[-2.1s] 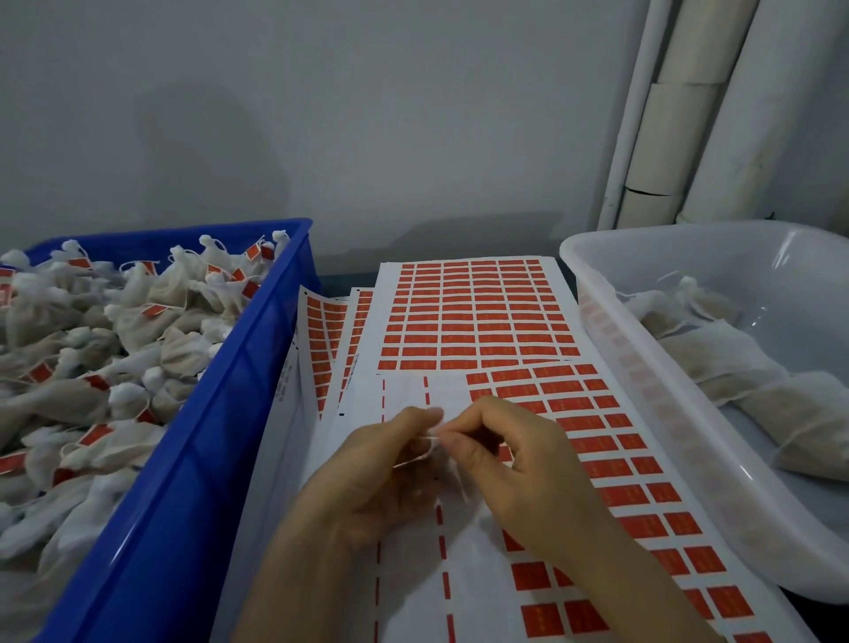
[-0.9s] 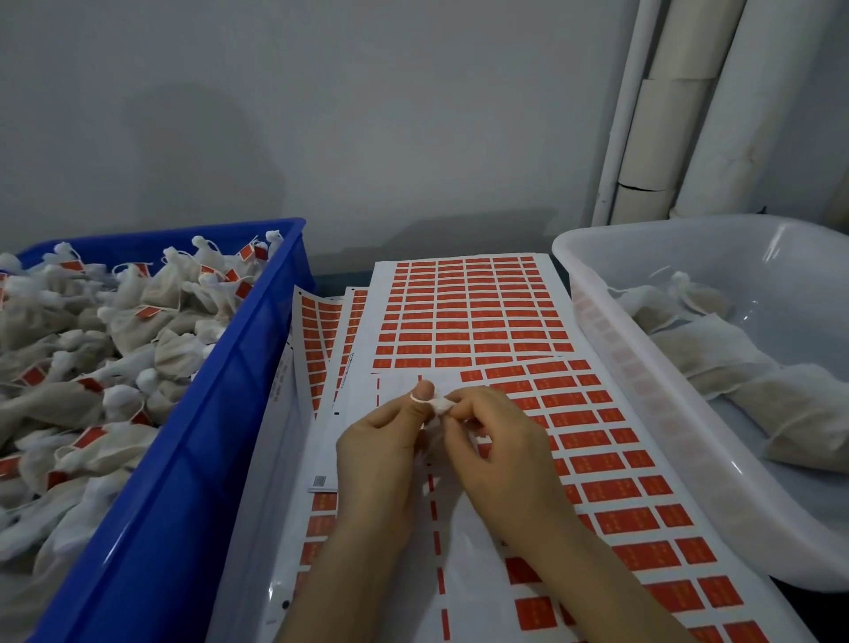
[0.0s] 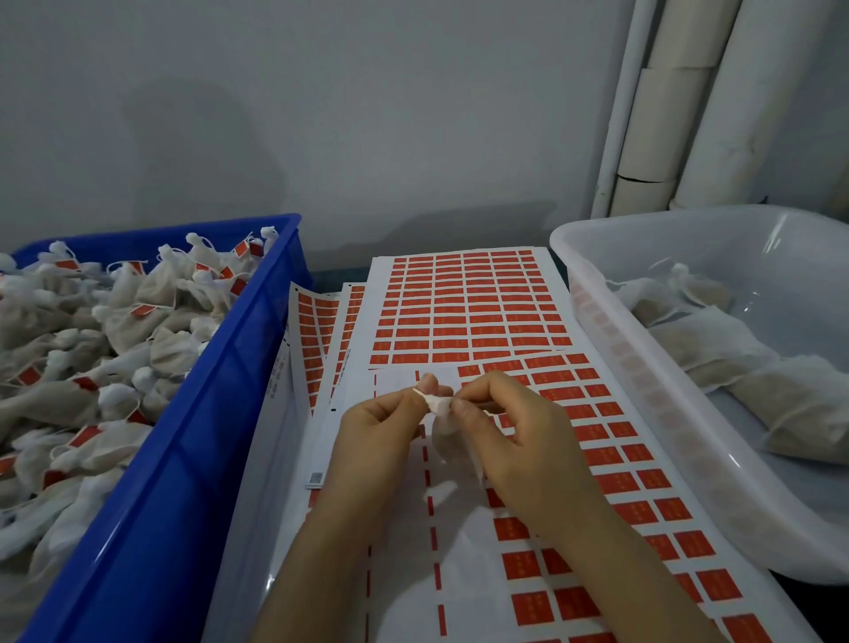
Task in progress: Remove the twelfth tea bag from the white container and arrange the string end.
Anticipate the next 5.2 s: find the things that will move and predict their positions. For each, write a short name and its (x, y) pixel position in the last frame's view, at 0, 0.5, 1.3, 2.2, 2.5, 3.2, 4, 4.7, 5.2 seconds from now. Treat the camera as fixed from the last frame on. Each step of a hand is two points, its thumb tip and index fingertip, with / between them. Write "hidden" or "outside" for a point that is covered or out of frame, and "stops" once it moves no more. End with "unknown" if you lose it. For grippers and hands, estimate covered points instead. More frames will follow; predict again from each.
white drawstring tea bag: (448, 427) (466, 452) (466, 465) (467, 465) (463, 454) (487, 465) (478, 478) (472, 429) (478, 450)
left hand: (425, 380)/(457, 390) (461, 410)/(469, 402) (454, 395)/(473, 402) (457, 398)/(474, 413) (441, 383)/(466, 385) (453, 391)/(473, 386) (456, 380)/(472, 383) (511, 423)/(500, 379) (482, 394)/(487, 394)
right hand: (445, 402)/(448, 411) (454, 400)/(455, 396) (462, 387)/(452, 388) (466, 401)/(473, 416) (465, 394)/(465, 397) (465, 387)/(452, 376) (466, 399)/(447, 405) (492, 387)/(476, 393) (489, 378)/(480, 404)

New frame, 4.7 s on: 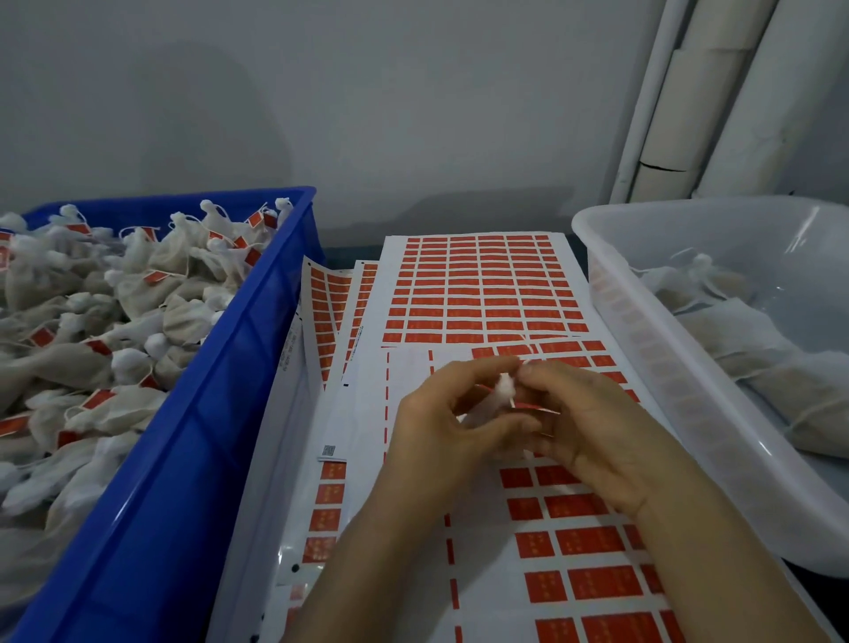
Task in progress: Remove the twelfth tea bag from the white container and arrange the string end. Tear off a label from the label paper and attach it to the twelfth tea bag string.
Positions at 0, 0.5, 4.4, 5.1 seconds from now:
white drawstring tea bag: (491, 408) (496, 430) outside outside
partly used sheet of red labels: (504, 499) (504, 499) (468, 503) (504, 511)
left hand: (531, 404)/(524, 358) (502, 373)/(508, 373) outside outside
right hand: (512, 367)/(495, 373) (509, 358)/(500, 383) outside outside

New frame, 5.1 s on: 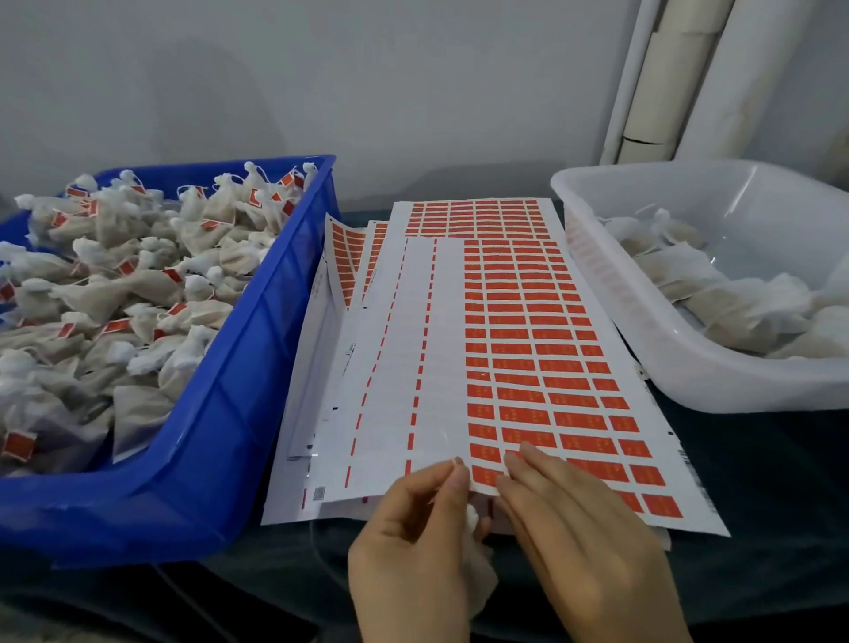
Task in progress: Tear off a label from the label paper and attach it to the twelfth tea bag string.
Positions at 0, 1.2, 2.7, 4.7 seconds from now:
white drawstring tea bag: (479, 570) (505, 521) (505, 524) hidden
red label sticker: (521, 483) (528, 446) (524, 434) (554, 314)
partly used sheet of red labels: (480, 355) (478, 342) (479, 336) (468, 343)
left hand: (469, 475)/(467, 464) (516, 475)/(509, 454) (515, 474)/(524, 454) (528, 453)/(510, 486)
right hand: (500, 541)/(499, 441) (510, 420)/(502, 454) (528, 457)/(510, 436) (595, 326)/(562, 315)

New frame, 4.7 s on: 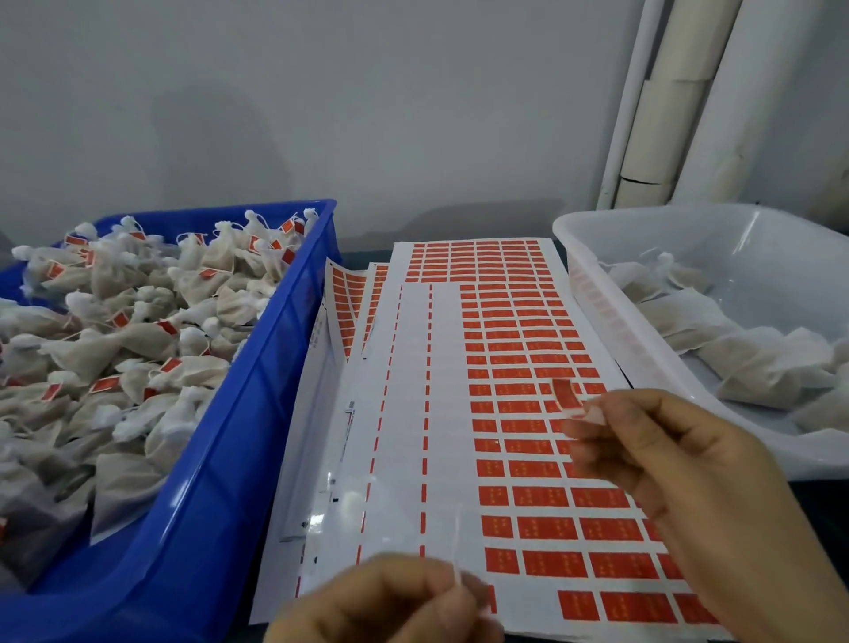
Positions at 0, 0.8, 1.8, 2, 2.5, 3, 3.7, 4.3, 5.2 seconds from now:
white drawstring tea bag: hidden (507, 502) (519, 516) (520, 514) (504, 518) hidden hidden (517, 534) (502, 531)
red label sticker: (570, 398) (509, 407) (520, 403) (518, 404) (510, 420) (520, 430) (497, 404) (522, 423) (485, 406)
left hand: (561, 632)/(530, 608) (505, 396)/(523, 397) (522, 411)/(542, 387) (520, 413)/(538, 386) (511, 417)/(526, 413) (522, 418)/(525, 417) (523, 433)/(519, 391) (521, 429)/(530, 415) (474, 410)/(497, 398)
right hand: (618, 419)/(578, 396) (531, 411)/(520, 362) (541, 408)/(547, 365) (538, 406)/(544, 364) (563, 392)/(532, 378) (523, 404)/(531, 413) (504, 373)/(514, 398) (495, 376)/(506, 386) (496, 426)/(503, 401)

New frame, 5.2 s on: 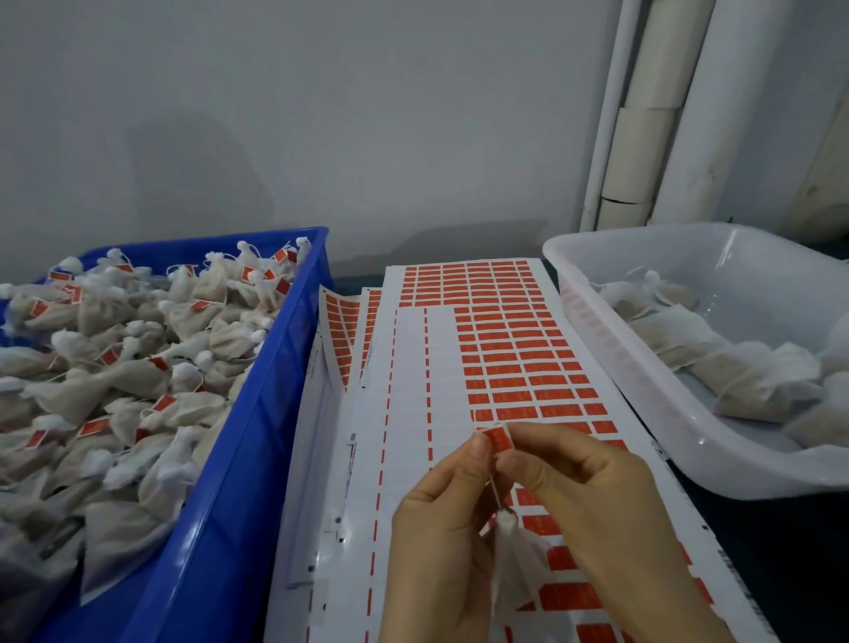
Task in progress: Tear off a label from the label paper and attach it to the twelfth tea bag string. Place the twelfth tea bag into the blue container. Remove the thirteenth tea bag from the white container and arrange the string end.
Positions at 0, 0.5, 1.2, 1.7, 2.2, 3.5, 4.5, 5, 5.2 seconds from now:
white drawstring tea bag: (515, 563) (522, 556) (499, 508) (344, 508) (145, 508) stops
red label sticker: (496, 439) (512, 431) (514, 420) hidden hidden hidden hidden hidden hidden
partly used sheet of red labels: (478, 457) (478, 457) (478, 457) (478, 457) (478, 457) (457, 433) (457, 419) stops
white drawstring tea bag: (756, 379) (756, 379) (756, 379) (754, 381) (745, 380) (481, 424) (467, 424) (463, 410) (469, 410)
left hand: (485, 443)/(505, 428) (519, 444)/(527, 423) (481, 410)/(497, 414) unknown
right hand: (511, 462)/(515, 435) (537, 441)/(529, 434) (545, 433)/(519, 422) (760, 366)/(738, 353) (751, 384)/(767, 387) (484, 389)/(484, 392) (494, 403)/(490, 391) (497, 366)/(496, 373) (532, 359)/(522, 361)

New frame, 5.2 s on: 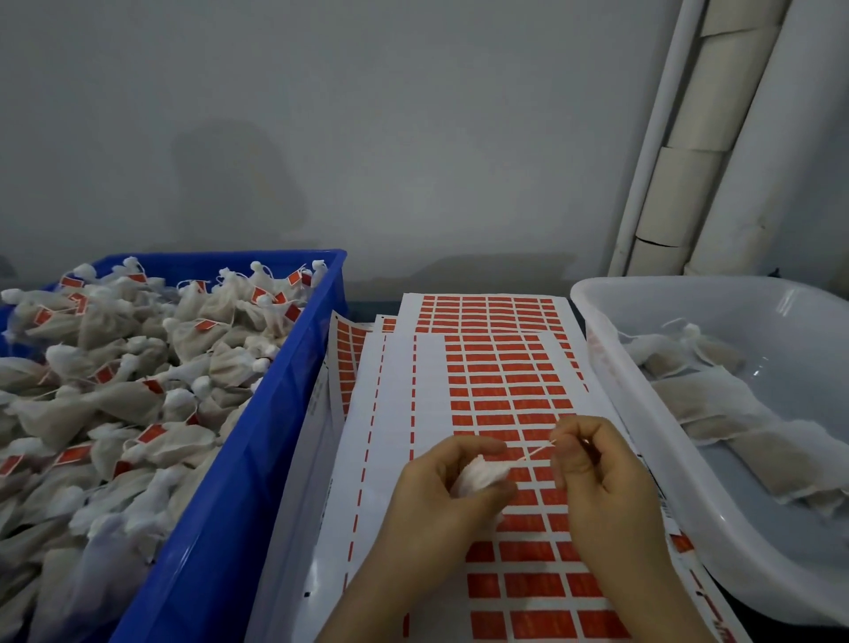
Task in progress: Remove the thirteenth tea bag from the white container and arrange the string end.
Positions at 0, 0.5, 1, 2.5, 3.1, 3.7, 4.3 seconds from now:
white drawstring tea bag: (482, 488) (482, 502) hidden (469, 472) (452, 479) (470, 492) (458, 494)
left hand: (520, 475)/(506, 446) (521, 473)/(525, 499) (492, 467)/(515, 476) (479, 456)/(499, 483) (466, 465)/(460, 472) (464, 458)/(452, 465) (455, 462)/(458, 483)
right hand: (561, 436)/(548, 434) (577, 438)/(556, 437) (479, 490)/(473, 445) (497, 486)/(492, 495) (470, 509)/(468, 509) (477, 493)/(478, 495) (470, 498)/(466, 495)

